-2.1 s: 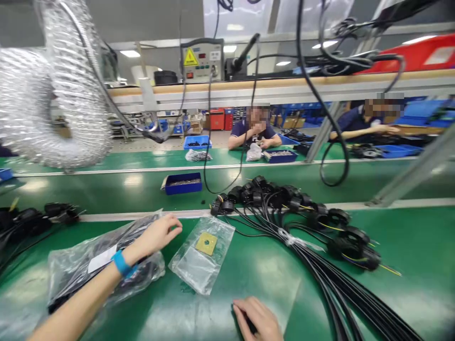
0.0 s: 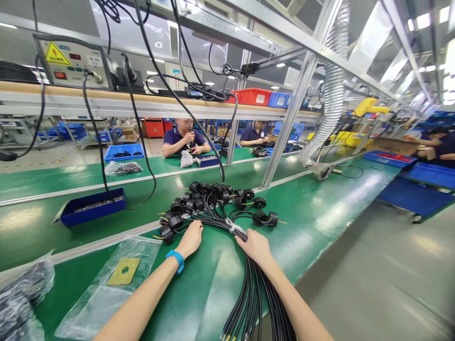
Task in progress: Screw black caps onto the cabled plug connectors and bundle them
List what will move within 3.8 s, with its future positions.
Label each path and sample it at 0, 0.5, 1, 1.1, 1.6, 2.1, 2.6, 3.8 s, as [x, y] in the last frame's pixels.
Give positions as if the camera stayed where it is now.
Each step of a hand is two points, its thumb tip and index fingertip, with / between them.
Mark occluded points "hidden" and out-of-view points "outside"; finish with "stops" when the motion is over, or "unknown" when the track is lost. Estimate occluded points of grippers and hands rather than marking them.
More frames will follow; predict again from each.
bundle of black cables with plug connectors: [236, 230] [246, 237] [221, 244] [220, 243] [203, 257] stops
single black cable: hidden hidden hidden hidden hidden [127, 310] [140, 256] [129, 275]
left hand: [201, 228]/[203, 230] [221, 214]/[220, 217] [200, 257]/[197, 266] [193, 272]/[193, 281] [164, 327]/[171, 329] [101, 292]/[109, 294] [70, 274]/[92, 266] [101, 271]/[111, 263]
right hand: [238, 236]/[247, 238] [249, 252]/[252, 252] [217, 270]/[219, 260] [213, 273]/[220, 259] [190, 302]/[205, 276] [126, 304]/[123, 312] [139, 260]/[136, 260] [125, 275]/[122, 276]

